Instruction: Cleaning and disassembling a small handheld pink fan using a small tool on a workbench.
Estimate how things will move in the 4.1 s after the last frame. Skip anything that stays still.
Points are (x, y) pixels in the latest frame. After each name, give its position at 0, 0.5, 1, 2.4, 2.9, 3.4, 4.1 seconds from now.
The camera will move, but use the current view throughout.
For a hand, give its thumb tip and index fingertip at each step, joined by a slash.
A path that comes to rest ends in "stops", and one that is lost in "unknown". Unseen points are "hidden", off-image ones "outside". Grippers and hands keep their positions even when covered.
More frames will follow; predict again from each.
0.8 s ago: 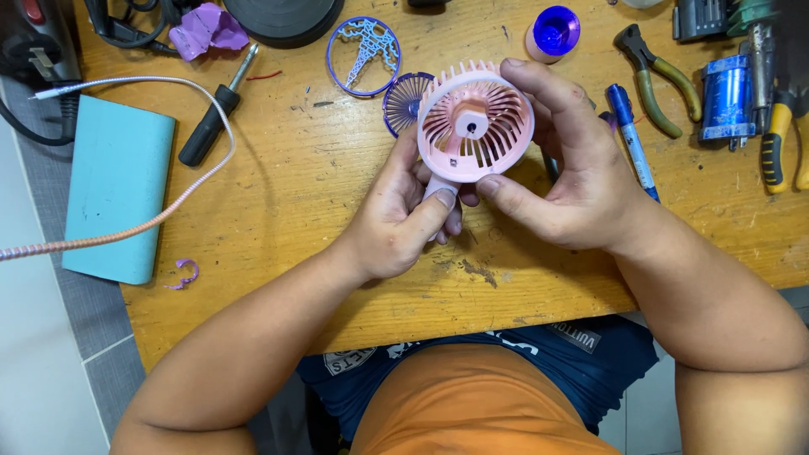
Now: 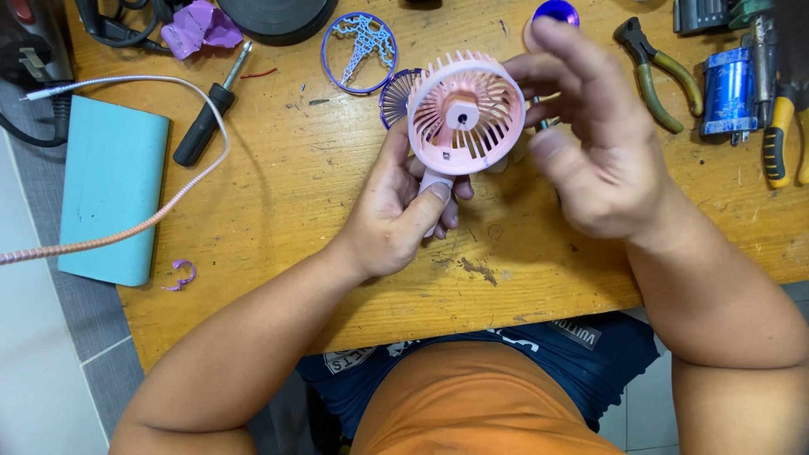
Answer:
pink handheld fan body: (460, 129) (434, 114) (439, 114) (436, 126) (414, 113) (406, 133) (422, 143)
clear fan propeller with purple hub: hidden (495, 141) (537, 91) (493, 153) stops
dark navy cloth: hidden hidden hidden hidden hidden (650, 70) (664, 86)
left hand: (445, 182)/(438, 122) (427, 171)/(418, 120) (451, 177)/(424, 121) (436, 168)/(431, 135) (410, 163)/(370, 79) (417, 161)/(338, 71) outside
right hand: (538, 136)/(544, 30) (478, 169)/(500, 126) (523, 115)/(534, 61) unknown

